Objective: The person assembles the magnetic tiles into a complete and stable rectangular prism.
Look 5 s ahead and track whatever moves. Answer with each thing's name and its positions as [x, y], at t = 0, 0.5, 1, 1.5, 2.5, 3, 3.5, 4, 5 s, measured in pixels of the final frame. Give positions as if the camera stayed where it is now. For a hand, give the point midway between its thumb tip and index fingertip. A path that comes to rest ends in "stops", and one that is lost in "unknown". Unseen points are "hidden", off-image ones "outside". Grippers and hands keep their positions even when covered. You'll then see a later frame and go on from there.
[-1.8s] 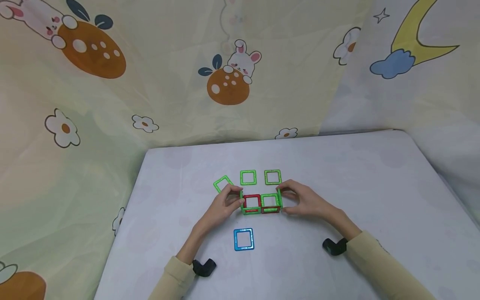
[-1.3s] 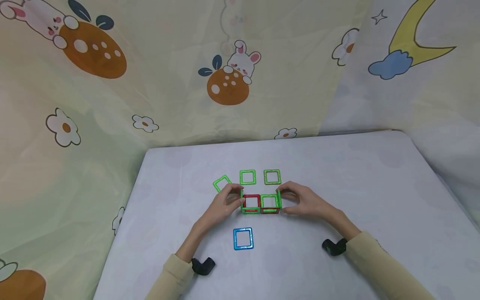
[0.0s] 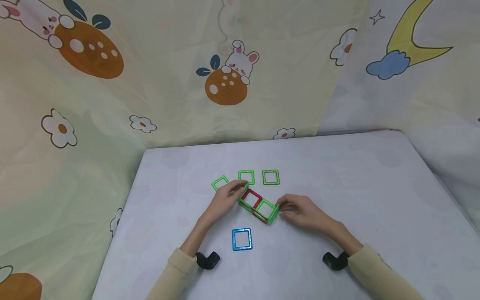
right hand: [280, 213] [277, 219] [272, 224] [268, 225] [265, 226] [262, 226] [265, 219] [272, 197] [269, 178]

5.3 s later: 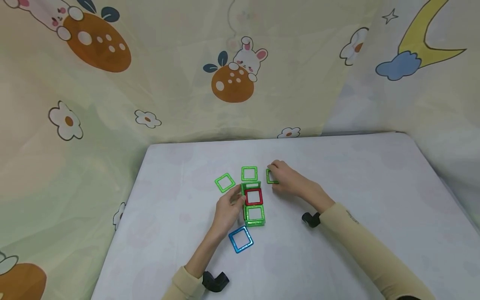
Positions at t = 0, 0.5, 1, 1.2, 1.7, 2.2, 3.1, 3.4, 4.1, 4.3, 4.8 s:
green and red square magnetic tile: [275, 176] [274, 176] [273, 176] [272, 177] [271, 181] [271, 184] [268, 190] [265, 192] stops
right hand: [272, 177] [272, 178] [271, 179] [271, 180] [270, 183] [269, 186] [268, 191] [266, 193] [264, 193] [264, 193] [267, 190]

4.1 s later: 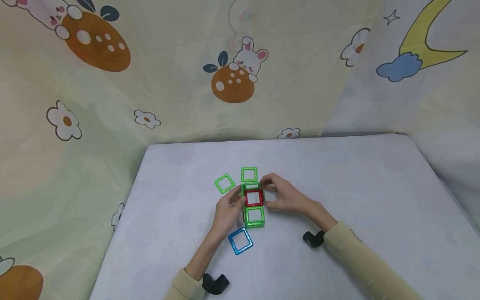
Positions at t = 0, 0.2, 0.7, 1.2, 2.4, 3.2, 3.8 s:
left hand: [245, 192] [245, 192] [245, 192] [245, 191] [247, 188] [251, 187] [254, 187]

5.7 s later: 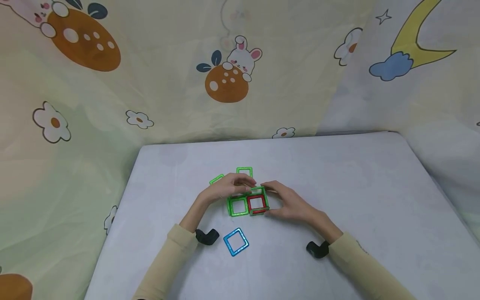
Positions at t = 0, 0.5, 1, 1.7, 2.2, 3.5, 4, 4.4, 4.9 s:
blue square magnetic tile: [236, 242] [236, 242] [236, 242] [241, 240] [242, 238] [236, 215] [238, 212] stops
left hand: [254, 187] [238, 187] [239, 230] [243, 242] [242, 242] [240, 216] stops

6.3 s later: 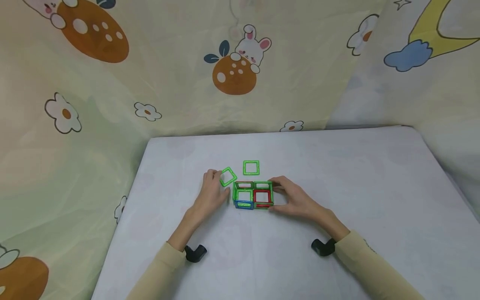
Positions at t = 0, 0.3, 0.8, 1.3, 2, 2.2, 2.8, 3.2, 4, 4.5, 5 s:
green square magnetic tile: [227, 177] [227, 177] [229, 176] [227, 177] [240, 179] [249, 183] [264, 190] stops
left hand: [226, 180] [228, 176] [231, 175] [228, 178] [244, 180] [253, 185] [269, 194] [270, 194] [256, 175] [248, 170] [251, 169]

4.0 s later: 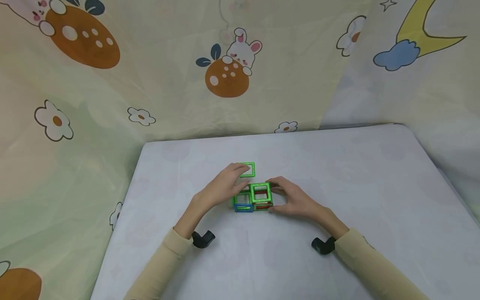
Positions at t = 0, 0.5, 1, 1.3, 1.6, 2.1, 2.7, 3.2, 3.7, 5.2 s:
green square magnetic tile: [247, 169] [247, 169] [247, 169] [247, 169] [248, 170] [247, 170] [241, 171] [235, 170] [236, 181] [240, 193]
left hand: [251, 176] [244, 172] [246, 170] [248, 171] [250, 172] [250, 173] [242, 172] [237, 173] [238, 183] [243, 196]

